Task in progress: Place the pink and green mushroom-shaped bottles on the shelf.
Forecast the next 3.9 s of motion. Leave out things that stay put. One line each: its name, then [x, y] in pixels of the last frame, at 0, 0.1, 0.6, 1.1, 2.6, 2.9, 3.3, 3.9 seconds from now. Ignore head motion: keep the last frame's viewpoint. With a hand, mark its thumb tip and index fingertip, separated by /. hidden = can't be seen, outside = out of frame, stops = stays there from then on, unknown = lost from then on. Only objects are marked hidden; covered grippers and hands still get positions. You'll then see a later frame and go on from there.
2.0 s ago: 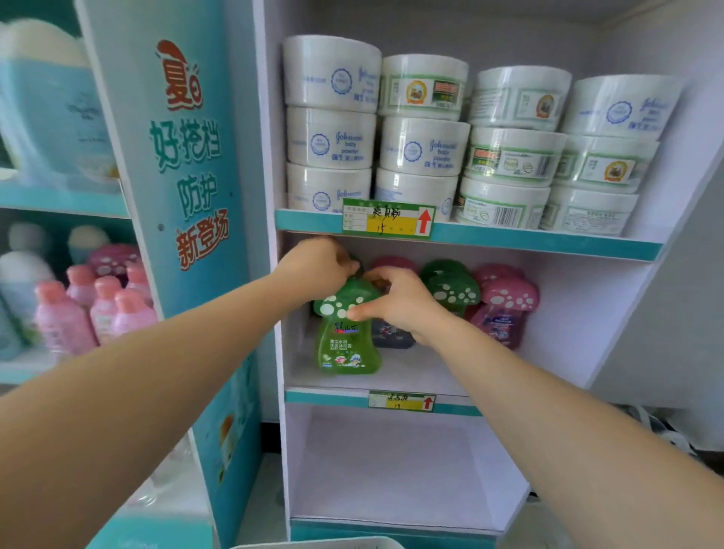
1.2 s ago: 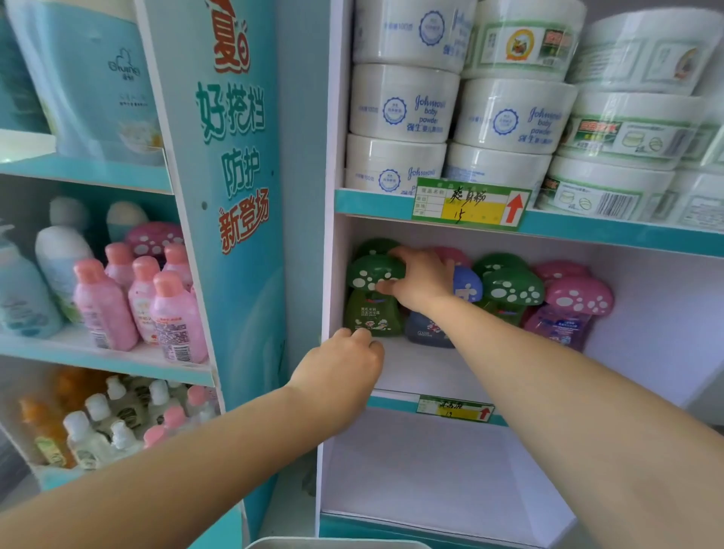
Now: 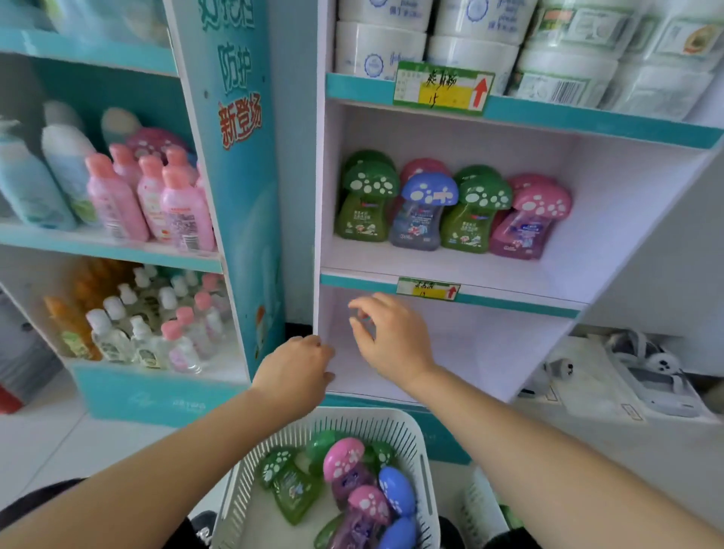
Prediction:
green mushroom-shaped bottle: [322, 449] [322, 449] [322, 449] [327, 449] [323, 424] [328, 396] [348, 355] [429, 258]
pink mushroom-shaped bottle: [347, 470] [347, 470] [347, 470] [340, 472] [374, 417] [384, 390] [423, 341] [521, 254]
left hand: [334, 367]/[328, 360] [323, 399]/[318, 393] [315, 477]/[318, 466] [312, 469]/[323, 426] [306, 431]/[327, 391] [307, 406]/[331, 361] [359, 354]/[349, 307] [466, 242]/[423, 206]
right hand: [355, 319]/[350, 308] [358, 356]/[353, 350] [357, 460]/[359, 438] [353, 473]/[341, 440] [358, 413]/[374, 382] [370, 386]/[387, 353] [415, 326]/[441, 300] [511, 238]/[547, 208]

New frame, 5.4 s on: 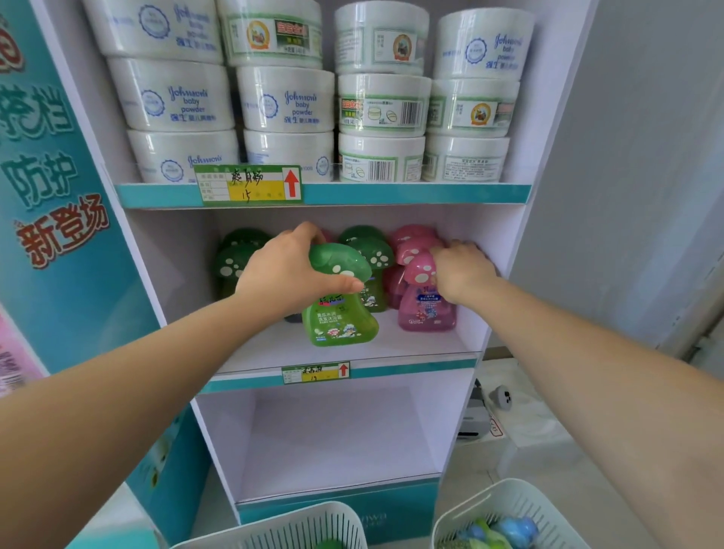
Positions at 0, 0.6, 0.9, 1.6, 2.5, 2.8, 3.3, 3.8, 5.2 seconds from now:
green mushroom-shaped bottle: [338, 295] [365, 291] [365, 299] [370, 295] [363, 299] stops
left hand: [364, 281]/[325, 240] [396, 281]/[359, 250] [393, 289]/[358, 261] [400, 281]/[363, 256] [326, 326]/[321, 300] [287, 416]/[286, 387] outside outside outside
right hand: [443, 279]/[435, 256] [439, 285]/[428, 250] [433, 282]/[426, 249] [438, 294]/[427, 246] [420, 317]/[413, 286] [373, 401]/[370, 372] [324, 538]/[326, 510] outside outside

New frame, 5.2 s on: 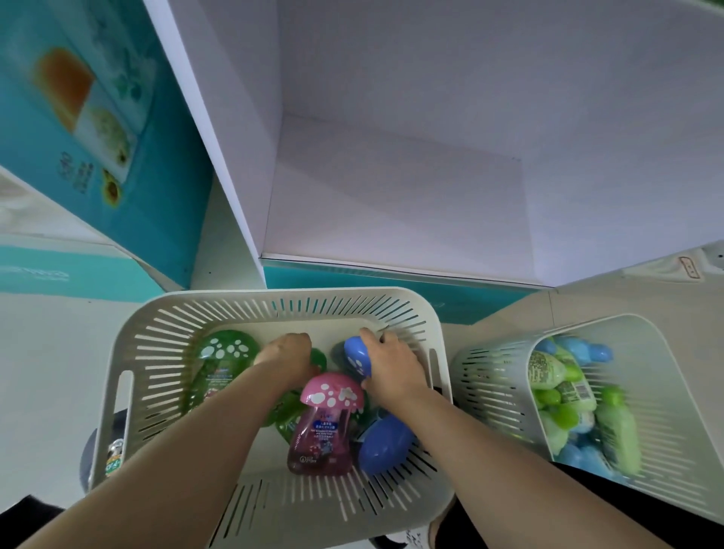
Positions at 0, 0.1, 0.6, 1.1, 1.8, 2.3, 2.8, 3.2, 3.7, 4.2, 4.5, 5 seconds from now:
green mushroom-shaped bottle: [303, 371] [292, 378] [264, 391] [268, 428] hidden hidden hidden hidden hidden hidden outside outside
blue mushroom-shaped bottle: [355, 358] [358, 354] [374, 354] [400, 380] hidden hidden hidden outside outside outside outside outside
left hand: [318, 368]/[301, 352] [311, 369]/[305, 343] [277, 390]/[289, 325] [250, 473]/[344, 314] unknown
right hand: [371, 376]/[362, 328] [370, 372]/[369, 335] [379, 377]/[386, 327] [431, 459]/[416, 347] unknown

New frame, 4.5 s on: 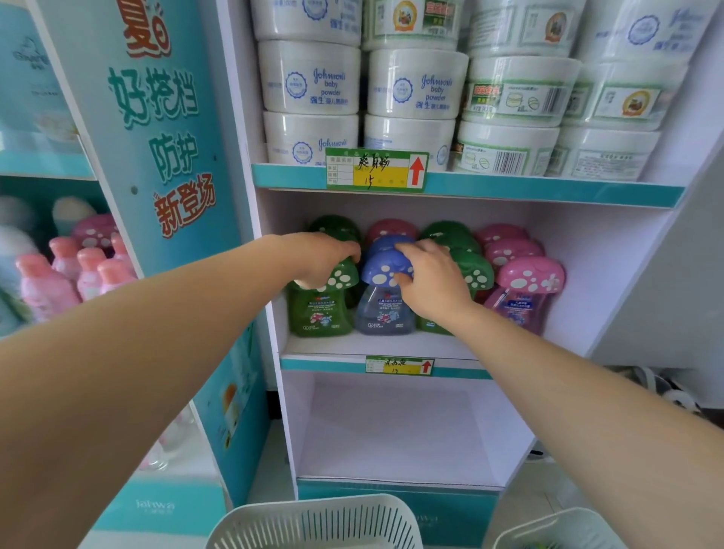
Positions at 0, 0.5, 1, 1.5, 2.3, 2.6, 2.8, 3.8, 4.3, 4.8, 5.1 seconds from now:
pink mushroom-shaped bottle: outside outside outside outside outside outside outside outside [291, 531] [408, 396] [519, 334]
green mushroom-shaped bottle: outside outside outside outside outside outside outside outside [378, 539] [474, 499] [515, 476]
left hand: [316, 273]/[355, 257] [313, 277]/[347, 242] [303, 357]/[321, 333] [263, 535]/[277, 510] outside outside outside outside/[303, 535] [304, 511]/[308, 451] [413, 381]/[409, 325] [525, 323]/[508, 266]
right hand: [400, 272]/[398, 241] [401, 280]/[405, 244] [403, 359]/[403, 324] [369, 500]/[368, 469] outside outside outside outside/[354, 541] [372, 536]/[383, 483] [472, 494]/[470, 434] [516, 473]/[504, 412]

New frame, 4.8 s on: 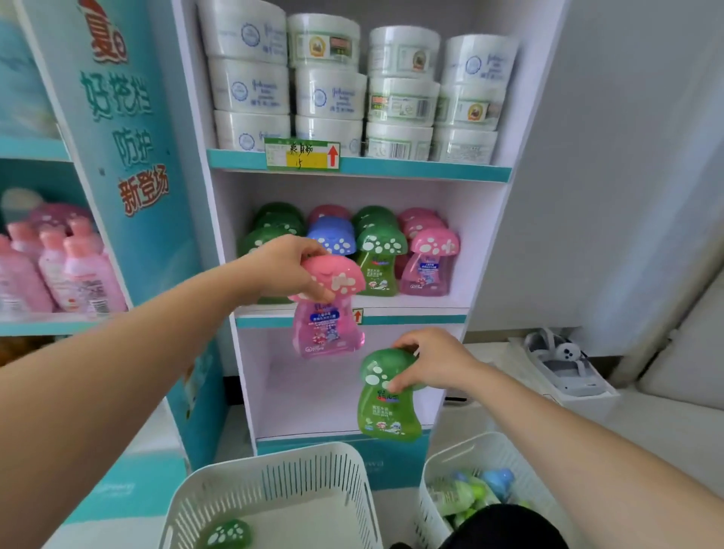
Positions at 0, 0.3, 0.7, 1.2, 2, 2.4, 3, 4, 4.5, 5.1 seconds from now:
pink mushroom-shaped bottle: [328, 306] [401, 266] [430, 262] [440, 277] stops
green mushroom-shaped bottle: [388, 395] [411, 373] [434, 357] [443, 368] [412, 314] [383, 264] [381, 275] [391, 273] stops
green mushroom-shaped bottle: [227, 537] [227, 537] [227, 537] [227, 537] [227, 537] [227, 537] [227, 537] [227, 537] [227, 537] outside
left hand: [335, 303]/[332, 267] [411, 260]/[402, 224] [438, 258]/[429, 221] [451, 269]/[443, 237] [384, 279]/[384, 258] [323, 347]/[325, 328] [279, 438]/[282, 418] [241, 494]/[247, 475] outside outside/[235, 510]
right hand: [386, 389]/[387, 355] [413, 368]/[409, 334] [442, 350]/[437, 314] [451, 359]/[445, 326] [421, 307]/[418, 274] [385, 255]/[390, 219] [379, 263]/[385, 233] [294, 352]/[292, 348] outside outside/[329, 540]

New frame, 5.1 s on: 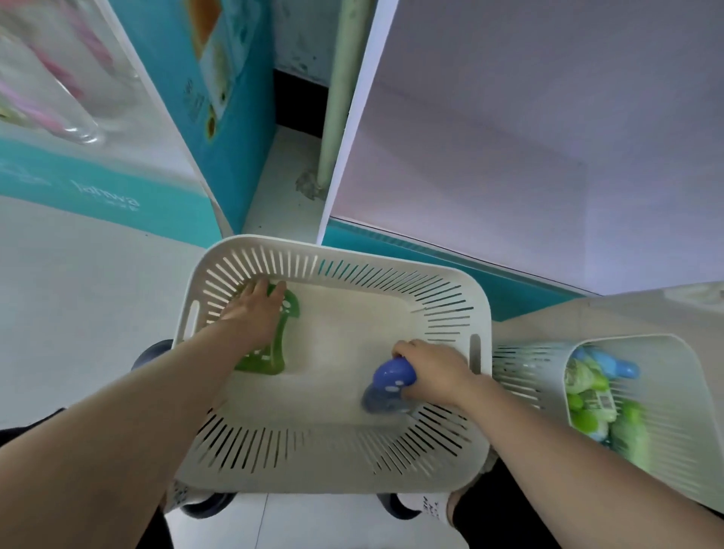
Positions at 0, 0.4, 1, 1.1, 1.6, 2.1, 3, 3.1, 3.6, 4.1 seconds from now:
green mushroom-shaped bottle: [268, 329] [270, 381] [285, 374] [290, 370] [376, 393] hidden hidden hidden hidden hidden
blue mushroom-shaped bottle: [390, 386] [389, 381] [390, 374] [402, 372] [603, 377] hidden hidden hidden hidden hidden
left hand: [269, 323]/[280, 276] [287, 371]/[293, 330] [297, 366]/[306, 319] [304, 359]/[314, 307] [389, 355]/[399, 191] unknown
right hand: [400, 390]/[396, 360] [397, 380]/[392, 344] [392, 386]/[405, 343] [402, 384]/[417, 336] [601, 404]/[652, 276] unknown

